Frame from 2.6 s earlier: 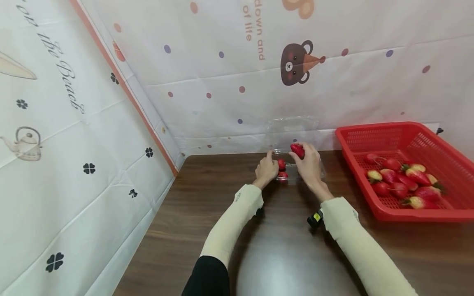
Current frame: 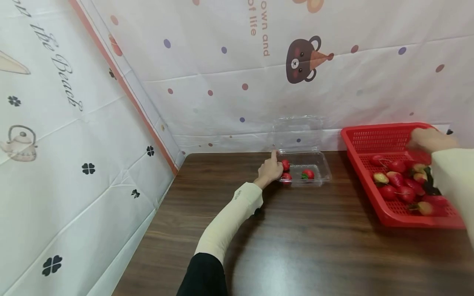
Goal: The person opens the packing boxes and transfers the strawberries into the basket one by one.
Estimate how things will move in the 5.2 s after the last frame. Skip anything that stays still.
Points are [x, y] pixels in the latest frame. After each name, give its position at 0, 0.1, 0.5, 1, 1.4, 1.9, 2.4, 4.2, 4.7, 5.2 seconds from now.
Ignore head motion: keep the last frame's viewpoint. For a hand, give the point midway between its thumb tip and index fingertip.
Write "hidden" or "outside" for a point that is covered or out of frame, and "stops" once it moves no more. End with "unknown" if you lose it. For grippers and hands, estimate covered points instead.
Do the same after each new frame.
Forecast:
strawberry with green leaves: [308, 174] [308, 174] [308, 174] [308, 174] [307, 174] [307, 173] [306, 173] hidden [382, 163] [376, 168]

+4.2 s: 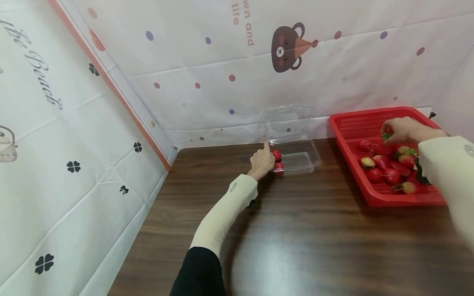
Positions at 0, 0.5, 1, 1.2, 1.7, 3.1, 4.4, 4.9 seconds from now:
small red strawberry: [277, 155] [277, 155] [277, 155] [277, 155] [275, 155] [290, 146] hidden hidden

